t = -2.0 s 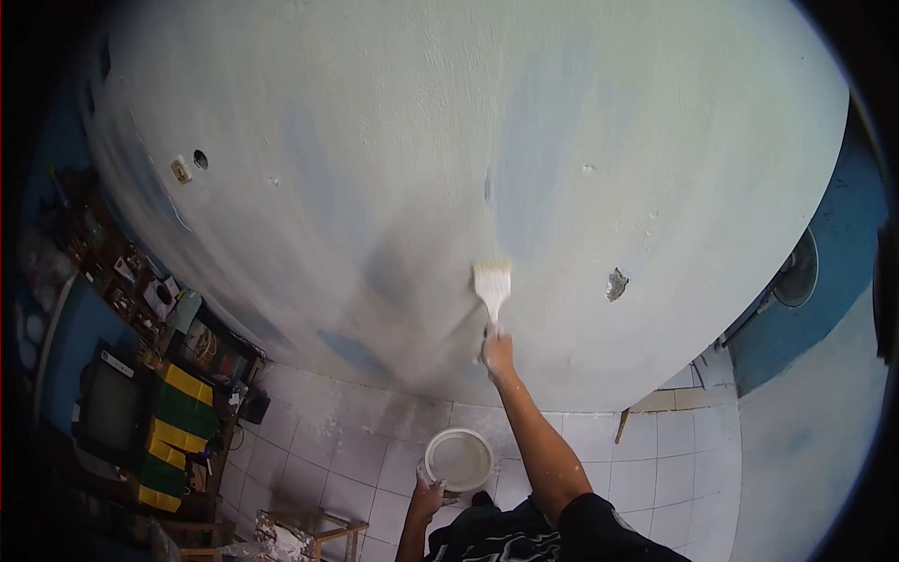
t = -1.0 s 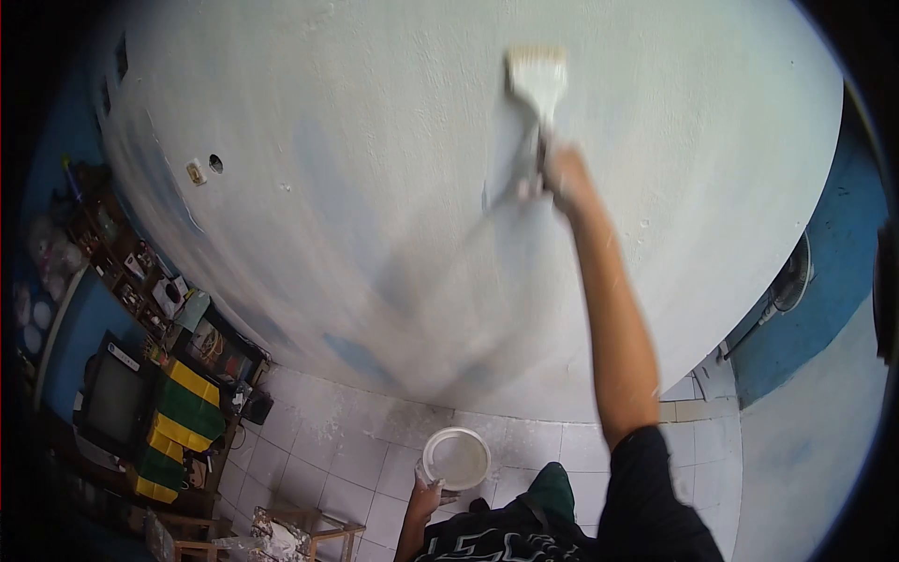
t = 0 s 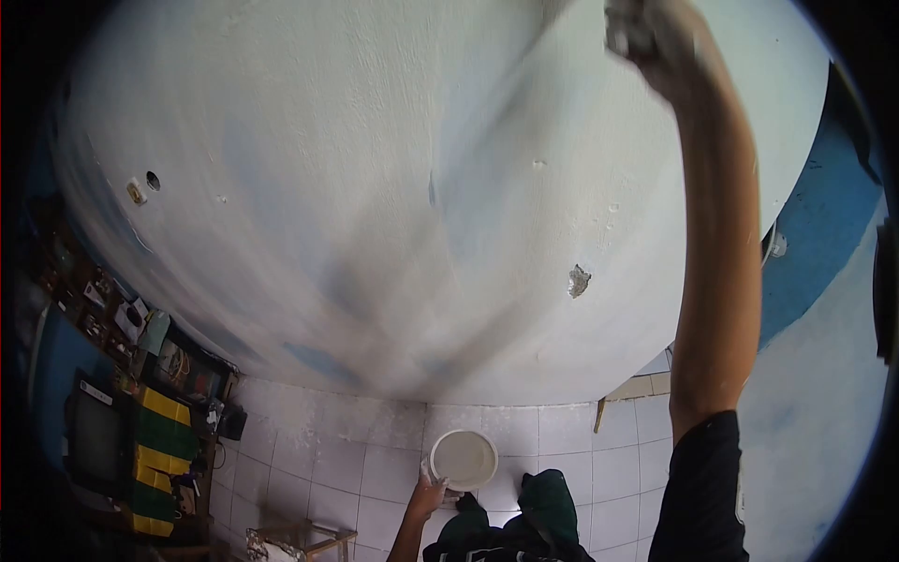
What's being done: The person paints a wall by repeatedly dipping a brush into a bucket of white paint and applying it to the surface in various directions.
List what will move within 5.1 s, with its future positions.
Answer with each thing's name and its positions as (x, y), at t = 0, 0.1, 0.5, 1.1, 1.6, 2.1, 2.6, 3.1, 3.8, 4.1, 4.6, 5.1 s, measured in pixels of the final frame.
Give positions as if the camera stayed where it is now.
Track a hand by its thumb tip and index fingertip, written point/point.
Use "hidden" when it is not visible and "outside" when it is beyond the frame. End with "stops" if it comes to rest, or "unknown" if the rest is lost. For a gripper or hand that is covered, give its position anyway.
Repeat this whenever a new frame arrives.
wide white paintbrush: (522, 265) (522, 272) (525, 308) (631, 385) (613, 423) (584, 436) (546, 460) (463, 481) (428, 487) (433, 503) (430, 503) (442, 486)
small white paint bucket: (464, 461) (463, 462) (456, 481) (552, 445) (593, 434) (580, 439) (538, 459) (463, 482) (416, 499) (414, 503) (418, 506) (417, 491)
left hand: (447, 481)/(431, 460) (448, 481)/(431, 461) (445, 502)/(424, 483) (542, 465)/(516, 450) (587, 458)/(558, 445) (580, 462)/(547, 456) (544, 482)/(512, 481) (468, 507)/(435, 504) (420, 522)/(396, 518) (422, 527)/(396, 524) (423, 528)/(399, 524) (419, 515)/(397, 509)
right hand: outside outside (518, 351)/(513, 355) (654, 403)/(649, 412) (636, 423)/(635, 421) (599, 435)/(600, 432) (556, 460)/(560, 454) (485, 477)/(492, 472) (466, 487)/(457, 480) (470, 501)/(454, 491) (474, 505)/(460, 496) (480, 494)/(465, 485)

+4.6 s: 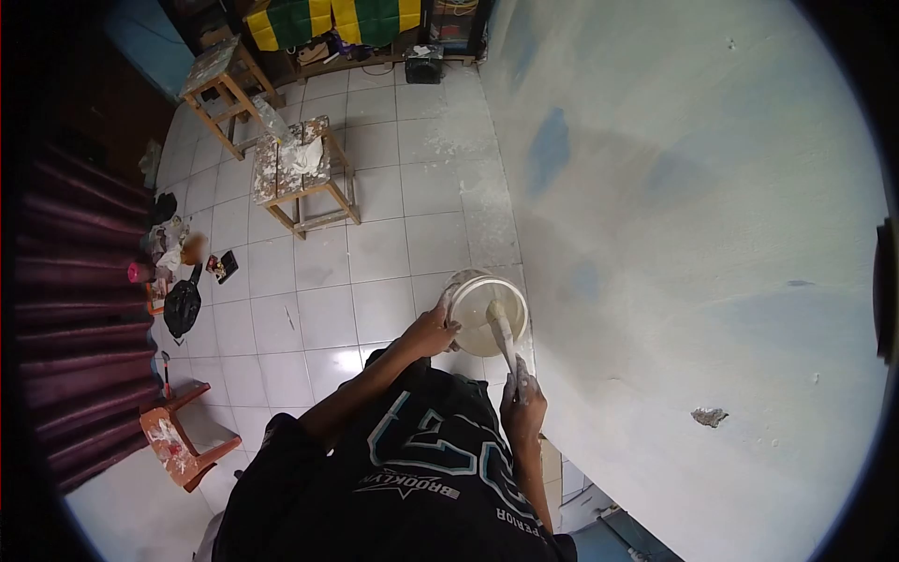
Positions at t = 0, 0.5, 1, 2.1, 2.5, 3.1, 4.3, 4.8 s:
wide white paintbrush: (501, 332) (533, 343) (550, 338) (543, 329) (553, 326) (629, 375) (609, 474) (755, 552)
small white paint bucket: (485, 313) (504, 309) (513, 305) (514, 299) (518, 302) (580, 331) (579, 451) (584, 457)
left hand: (458, 327)/(449, 294) (477, 319)/(468, 289) (484, 314)/(478, 280) (483, 310)/(476, 274) (494, 312)/(486, 278) (554, 334)/(555, 295) (561, 460)/(566, 433) (564, 465)/(571, 438)
right hand: (515, 381)/(521, 364) (534, 388)/(545, 370) (548, 383)/(559, 369) (550, 378)/(556, 362) (556, 377)/(564, 365) (617, 419)/(611, 418) (595, 475)/(590, 473) outside/(736, 558)

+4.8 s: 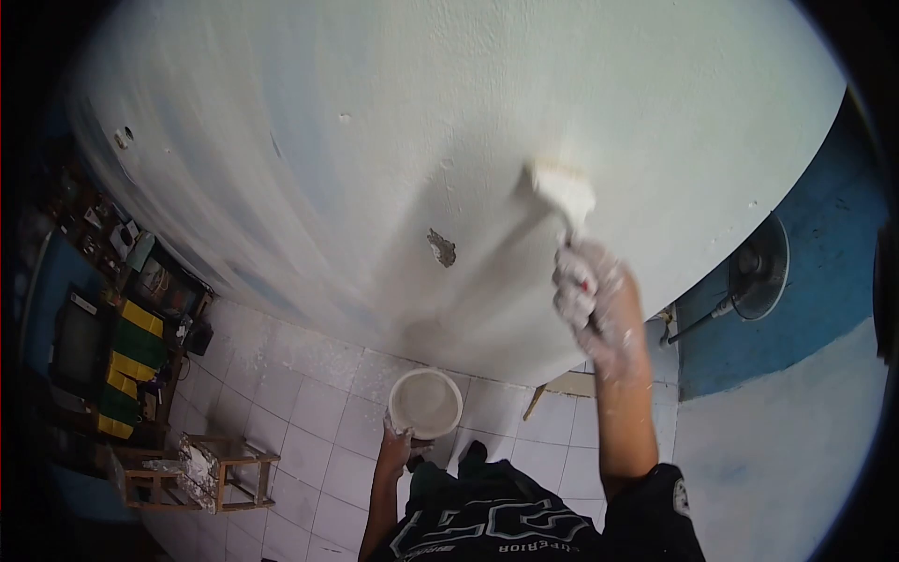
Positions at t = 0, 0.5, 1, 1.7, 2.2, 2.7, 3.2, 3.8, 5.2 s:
wide white paintbrush: (567, 195) (575, 37) (523, 349) (702, 104) (542, 371) (635, 289) (697, 164) (556, 366) (562, 359)
small white paint bucket: (424, 403) (412, 423) (416, 427) (458, 417) (453, 430) (476, 416) (464, 421) (465, 425) (452, 428)
left hand: (412, 429)/(394, 409) (398, 445)/(382, 427) (402, 450)/(384, 431) (439, 441)/(421, 417) (438, 454)/(417, 432) (458, 435)/(442, 412) (448, 440)/(432, 418) (451, 446)/(433, 426) (436, 450)/(420, 428)
right hand: (582, 237)/(563, 245) (565, 97)/(549, 124) (511, 360)/(507, 365) (697, 159)/(678, 169) (536, 383)/(531, 386) (656, 324)/(643, 336) (680, 215)/(663, 219) (554, 382)/(552, 387) (562, 374)/(555, 383)

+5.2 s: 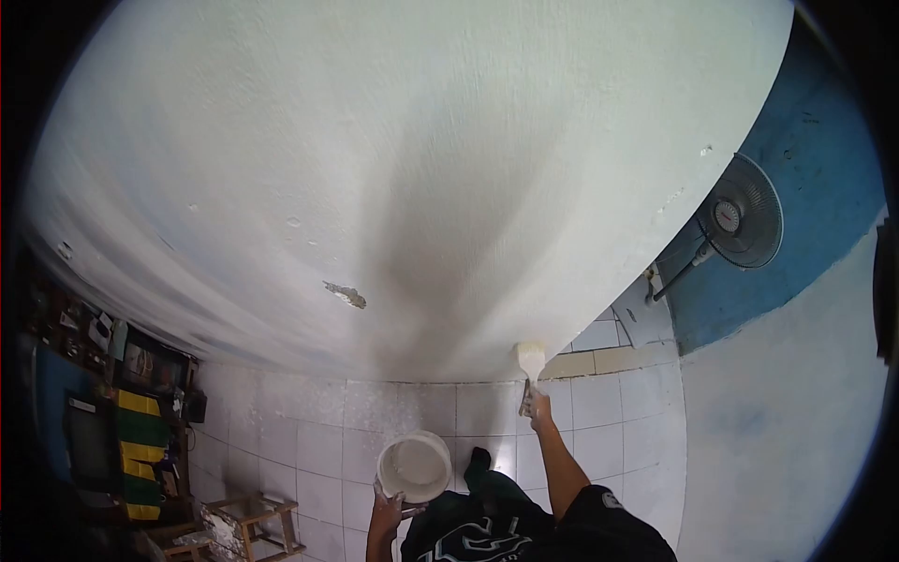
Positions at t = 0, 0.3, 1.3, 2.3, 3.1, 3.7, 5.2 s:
wide white paintbrush: (531, 362) (549, 354) (657, 226) (564, 348) hidden (679, 133) outside
small white paint bucket: (414, 469) (406, 471) (422, 466) (426, 467) (441, 436) (423, 447) (421, 483)
left hand: (401, 495)/(382, 474) (397, 499)/(376, 479) (408, 491)/(389, 469) (412, 493)/(392, 471) (422, 459)/(406, 433) (421, 458)/(403, 434) (409, 507)/(388, 484)
right hand: (534, 379)/(529, 391) (553, 361)/(550, 373) (653, 269)/(629, 278) (575, 356)/(570, 367) unknown

